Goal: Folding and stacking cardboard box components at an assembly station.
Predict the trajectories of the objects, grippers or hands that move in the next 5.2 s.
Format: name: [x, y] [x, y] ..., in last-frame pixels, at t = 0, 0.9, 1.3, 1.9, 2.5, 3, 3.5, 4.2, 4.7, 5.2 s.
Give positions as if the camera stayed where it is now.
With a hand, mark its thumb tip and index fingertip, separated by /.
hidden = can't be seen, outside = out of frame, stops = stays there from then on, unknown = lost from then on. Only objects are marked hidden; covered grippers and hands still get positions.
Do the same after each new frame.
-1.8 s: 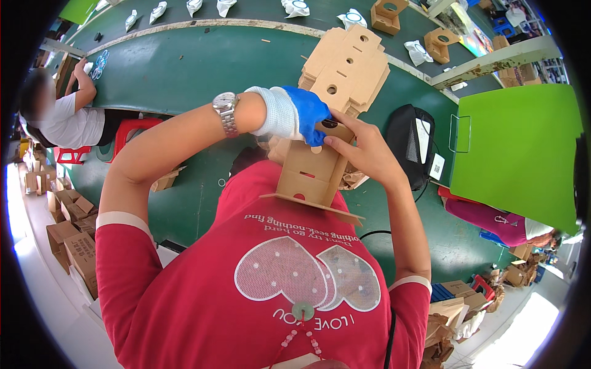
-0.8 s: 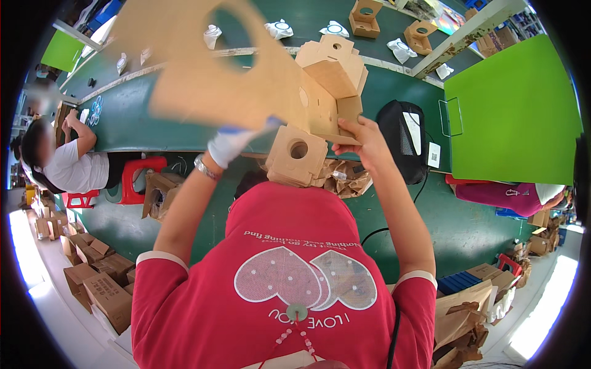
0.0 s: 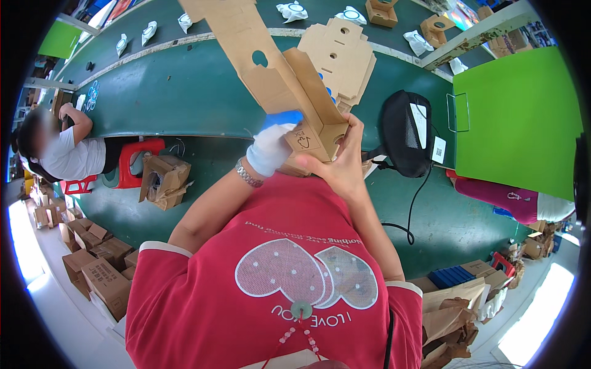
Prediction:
brown folded cardboard box insert: [291, 97] [311, 116] [318, 123] [311, 162] [343, 102] [313, 118] [310, 141] [316, 132] [322, 125] [299, 40]
left hand: [296, 117]/[311, 90] [290, 137]/[297, 119] [288, 142]/[278, 111] [300, 129]/[302, 123] [347, 118]/[339, 65] [326, 141]/[302, 94] [300, 139]/[304, 110] [303, 125]/[309, 111] [301, 124]/[309, 110] [279, 51]/[280, 50]
right hand: [301, 154]/[337, 113] [322, 128]/[322, 120] [324, 139]/[325, 136] [311, 142]/[311, 141] [337, 108]/[343, 102] [329, 115]/[340, 110] [320, 128]/[326, 118] [330, 125]/[329, 122] [327, 128]/[329, 118] [341, 84]/[351, 84]

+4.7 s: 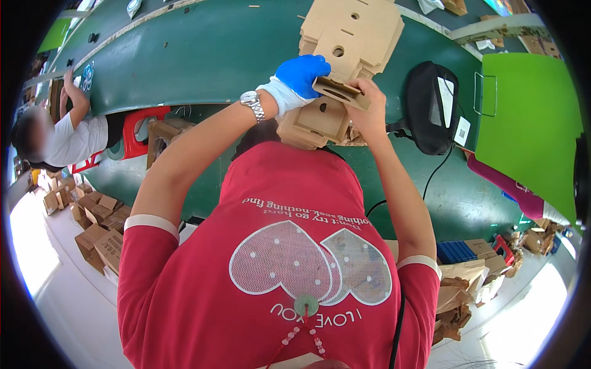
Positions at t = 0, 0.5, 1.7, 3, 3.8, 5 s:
brown folded cardboard box insert: [341, 93] outside hidden outside stops
brown die-cut cardboard box insert: [341, 48] [346, 41] [344, 56] [305, 145] [316, 175] [263, 68]
left hand: [317, 91]/[327, 75] [292, 8]/[293, 7] [324, 103]/[335, 105] [288, 83]/[299, 71] [287, 99]/[298, 90] [327, 143]/[324, 75]
right hand: [346, 97]/[349, 86] [367, 52]/[377, 51] [338, 103]/[330, 111] [325, 122]/[326, 65] [361, 87]/[336, 93] [336, 77]/[332, 68]

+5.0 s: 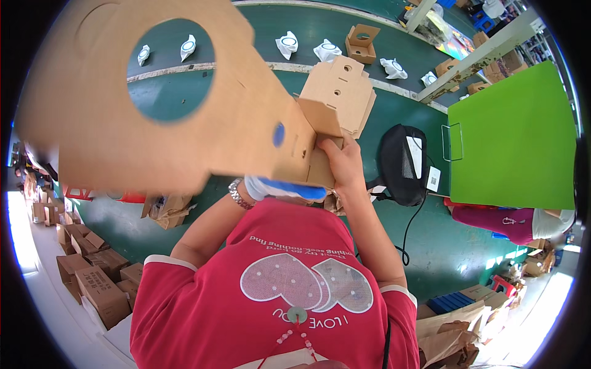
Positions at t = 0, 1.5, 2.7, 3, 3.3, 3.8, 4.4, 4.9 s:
brown die-cut cardboard box insert: [268, 129] [310, 149] [321, 132] [314, 136] [321, 133] [306, 160] [317, 153] [311, 122]
left hand: [312, 189]/[310, 137] [296, 170]/[296, 152] [271, 130]/[275, 124] [321, 169]/[305, 116] [331, 155]/[316, 113] [306, 169]/[293, 128] [304, 151]/[305, 138] [291, 118]/[291, 103]
right hand: [319, 140]/[316, 134] [323, 160]/[334, 158] [329, 138]/[330, 143] [329, 139]/[338, 136] [332, 140]/[340, 136] [318, 148]/[324, 139] [319, 156]/[320, 135] [326, 126]/[337, 118]

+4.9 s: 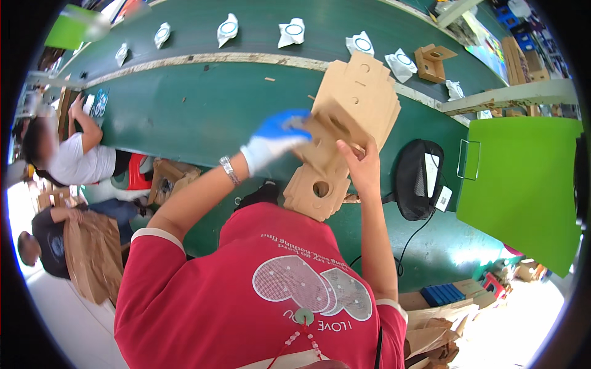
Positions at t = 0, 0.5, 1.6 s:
brown die-cut cardboard box insert: [329, 138] [333, 19] [333, 19]
flat die-cut cardboard blank: [354, 103] [354, 103] [288, 111]
left hand: [308, 135]/[307, 112] [324, 49]/[309, 32] [269, 151]/[279, 124]
right hand: [345, 146]/[357, 136] [325, 190]/[353, 182] [278, 128]/[273, 128]

